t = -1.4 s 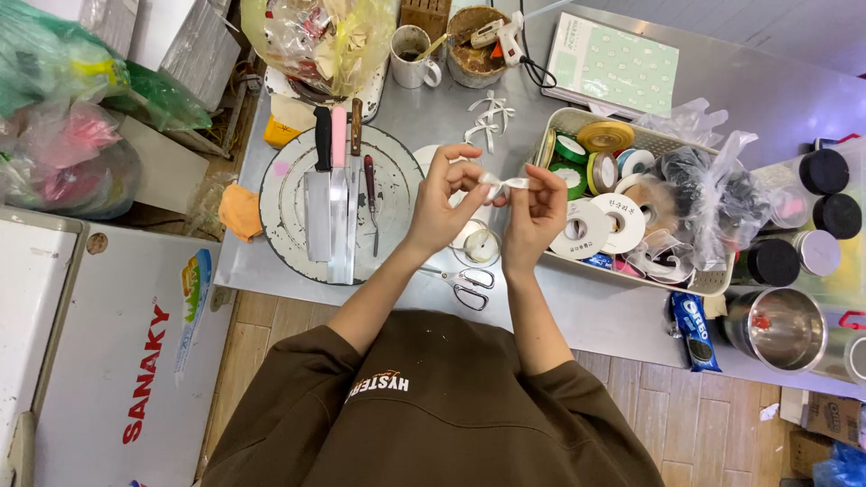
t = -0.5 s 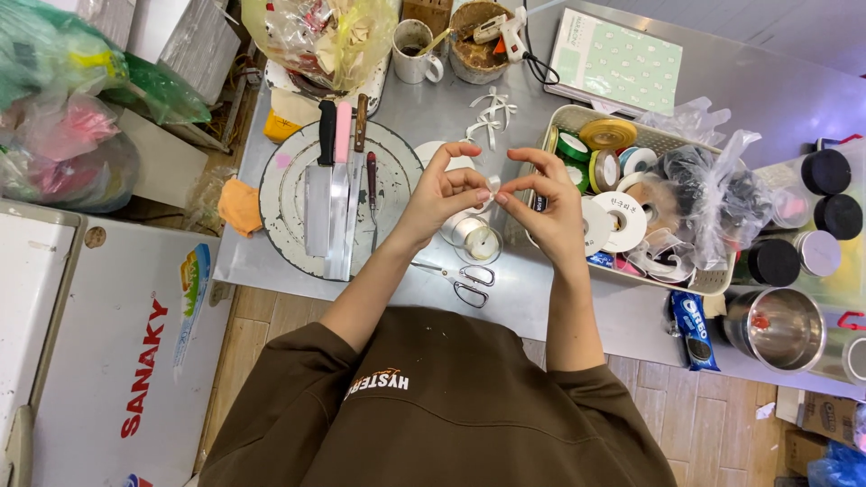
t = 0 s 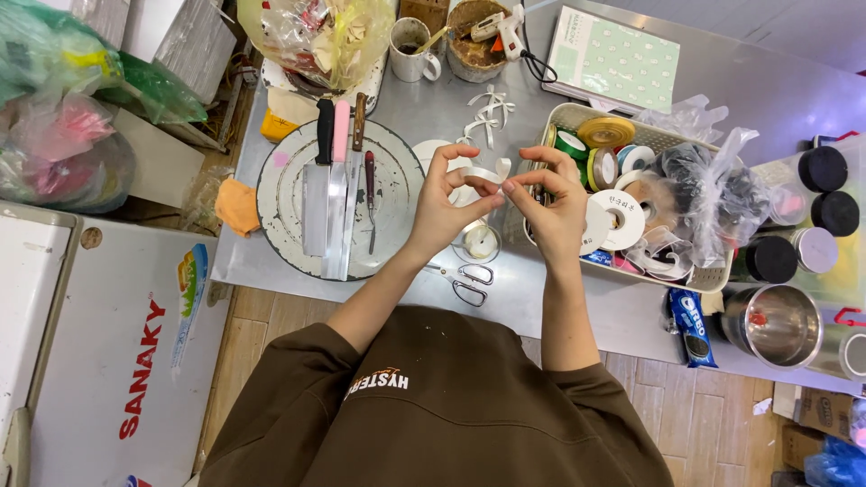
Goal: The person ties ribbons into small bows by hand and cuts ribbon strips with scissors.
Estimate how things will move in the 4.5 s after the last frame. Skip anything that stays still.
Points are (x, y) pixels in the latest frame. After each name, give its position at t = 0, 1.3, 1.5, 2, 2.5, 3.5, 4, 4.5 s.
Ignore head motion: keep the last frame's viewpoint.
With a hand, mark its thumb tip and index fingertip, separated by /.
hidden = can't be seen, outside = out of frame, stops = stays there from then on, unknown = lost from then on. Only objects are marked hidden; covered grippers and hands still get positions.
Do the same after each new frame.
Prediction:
small white ribbon bow: (498, 180) (477, 126) stops
white ribbon strip: (461, 254) (461, 254) (461, 254) (461, 254) (457, 235) (567, 234) (667, 273) (677, 261)
left hand: (498, 201)/(477, 156) (348, 206)/(345, 196) (344, 211)/(342, 202) (395, 221)/(396, 214) (466, 265)/(468, 249) (524, 210)/(530, 199) (686, 280)/(679, 284) (713, 277)/(701, 280)
right hand: (506, 189)/(511, 183) (473, 137)/(475, 130) (471, 117)/(478, 112) (463, 280)/(458, 271) (480, 257)/(486, 254) (639, 267)/(623, 272) (729, 298)/(705, 302) (738, 289)/(710, 292)

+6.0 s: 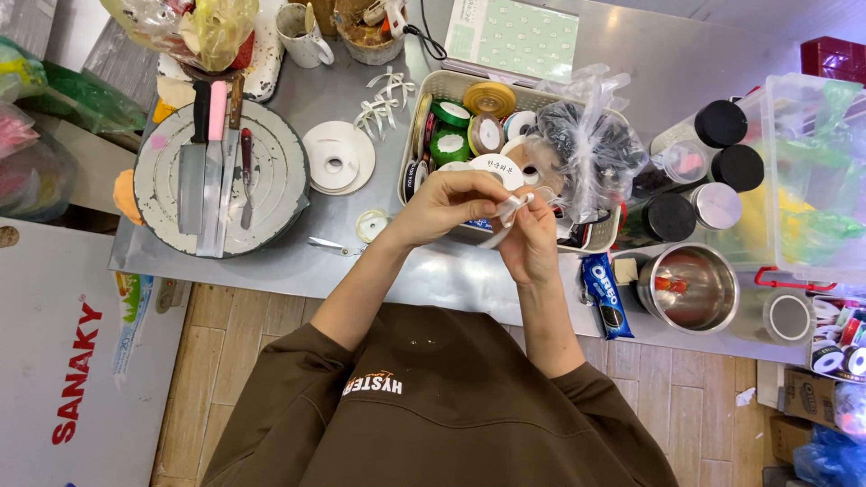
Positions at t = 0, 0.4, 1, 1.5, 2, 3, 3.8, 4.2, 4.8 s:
white ribbon strip: (511, 207) (514, 206) (515, 207) (500, 216) (497, 229) (521, 209) (504, 194) (502, 207) (506, 205)
left hand: (493, 212)/(505, 203) (502, 217)/(510, 202) (504, 220)/(508, 206) (489, 228)/(504, 206) (480, 225)/(473, 200) (500, 215)/(505, 197) (468, 174)/(472, 169) (495, 208)/(481, 165) (486, 210)/(477, 173)
right hand: (523, 206)/(514, 205) (512, 201)/(509, 197) (509, 203)/(501, 198) (504, 222)/(494, 206) (519, 224)/(508, 223) (527, 206)/(548, 208) (529, 207)/(539, 207) (520, 209)/(529, 211) (532, 202)/(546, 196)

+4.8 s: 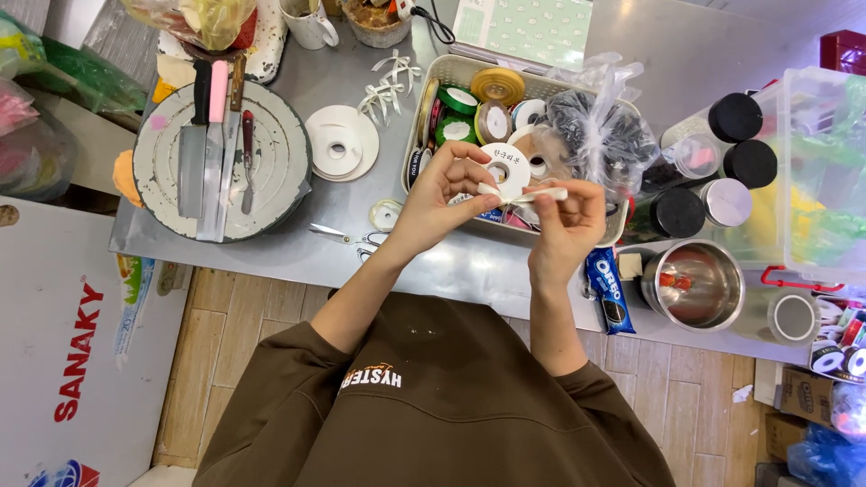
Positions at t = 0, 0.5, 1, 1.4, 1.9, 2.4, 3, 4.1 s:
white ribbon strip: (516, 198) (512, 197) (510, 197) (503, 193) (502, 193) (501, 193) (500, 191) (496, 216)
left hand: (494, 202)/(486, 164) (496, 201)/(484, 164) (494, 206)/(497, 184) (485, 196)/(486, 178) (480, 187)/(480, 162) (487, 193)/(491, 172) (482, 186)/(472, 167) (481, 214)/(495, 202)
right hand: (542, 195)/(556, 189) (514, 200)/(514, 196) (536, 196)/(519, 193) (512, 201)/(509, 193) (519, 196)/(514, 203) (513, 198)/(511, 204) (506, 196)/(515, 201) (504, 217)/(494, 221)

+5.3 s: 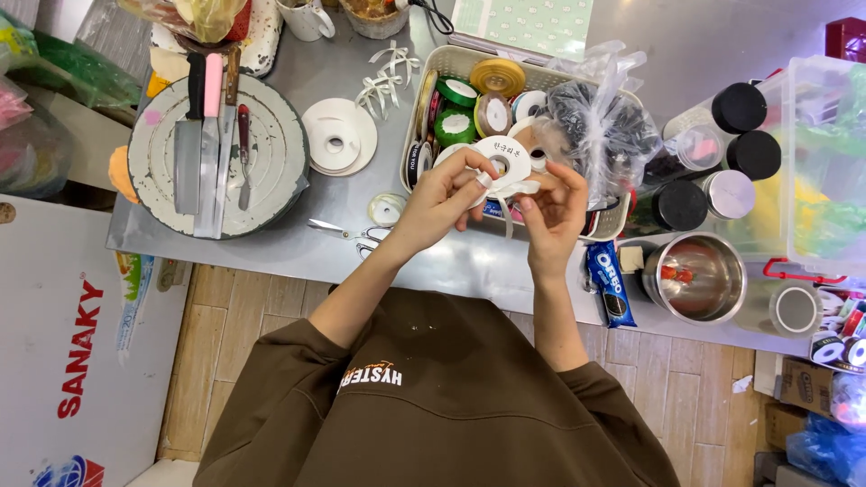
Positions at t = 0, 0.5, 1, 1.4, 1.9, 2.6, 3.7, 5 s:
left hand: (484, 180)/(493, 178) (492, 187)/(491, 182) (492, 191)/(490, 186) (487, 193)/(489, 178) (488, 189)/(485, 180) (492, 193)/(494, 177) (491, 198)/(497, 173) (472, 200)/(465, 210)
right hand: (526, 199)/(550, 173) (504, 213)/(511, 195) (500, 208)/(508, 196) (502, 201)/(510, 193) (502, 199)/(503, 194) (504, 204)/(519, 198) (501, 203)/(521, 197) (539, 196)/(556, 161)

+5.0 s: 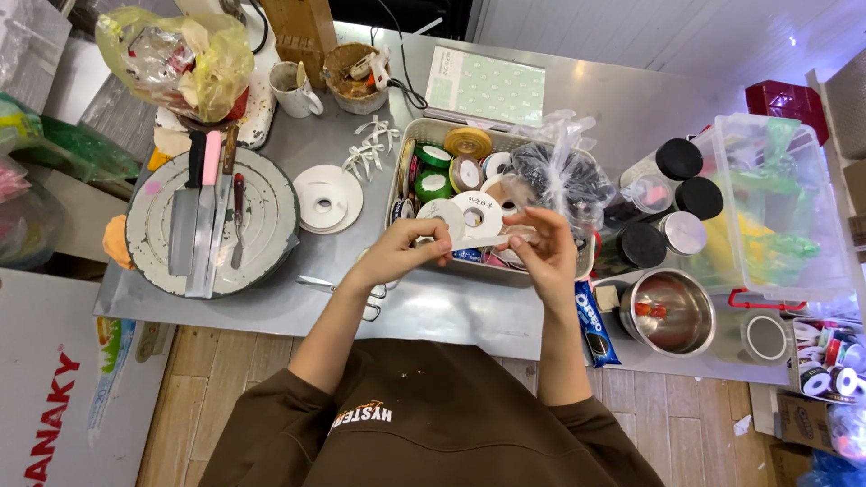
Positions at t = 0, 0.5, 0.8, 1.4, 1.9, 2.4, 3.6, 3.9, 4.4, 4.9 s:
white ribbon strip: (476, 243) (456, 234) (459, 241) (518, 243) (516, 236) (490, 239) (485, 240) (476, 233) (473, 238) (475, 252)
left hand: (449, 247)/(444, 257) (455, 252)/(442, 264) (460, 248)/(446, 261) (472, 254)/(473, 256) (449, 234)/(455, 244) (463, 237)/(471, 232) (470, 248)/(482, 237) (466, 240)/(476, 227) (461, 249)/(467, 226) (462, 246)/(458, 221)
right hand: (510, 240)/(522, 209) (482, 236)/(466, 230) (472, 242)/(464, 248) (573, 225)/(563, 236) (572, 233)/(550, 237) (513, 239)/(507, 239) (483, 234)/(476, 229) (476, 235)/(470, 227) (470, 242)/(468, 237) (497, 244)/(486, 249)

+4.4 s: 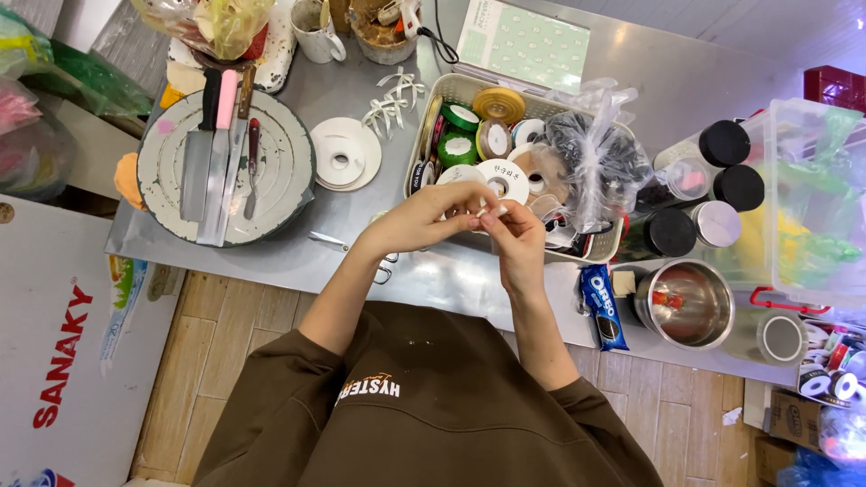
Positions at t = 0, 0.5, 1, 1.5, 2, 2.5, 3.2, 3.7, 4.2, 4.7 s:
white ribbon strip: (491, 212) (492, 228) (498, 228) (505, 224) (508, 230) (496, 224) (499, 207) (501, 221) (508, 208) (509, 211)
left hand: (479, 224)/(487, 199) (481, 221)/(478, 193) (486, 227)/(477, 197) (491, 218)/(499, 206) (496, 231)/(511, 216) (483, 224)/(485, 215) (495, 210)/(476, 173) (494, 232)/(495, 189) (484, 206)/(486, 181) (485, 205)/(492, 189)
right hand: (488, 217)/(486, 211) (517, 221)/(504, 225) (494, 229)/(523, 217) (502, 227)/(523, 223) (507, 231)/(522, 239) (502, 228)/(515, 226) (519, 224)/(533, 224) (541, 214)/(556, 206) (511, 214)/(519, 201) (509, 218)/(519, 212)

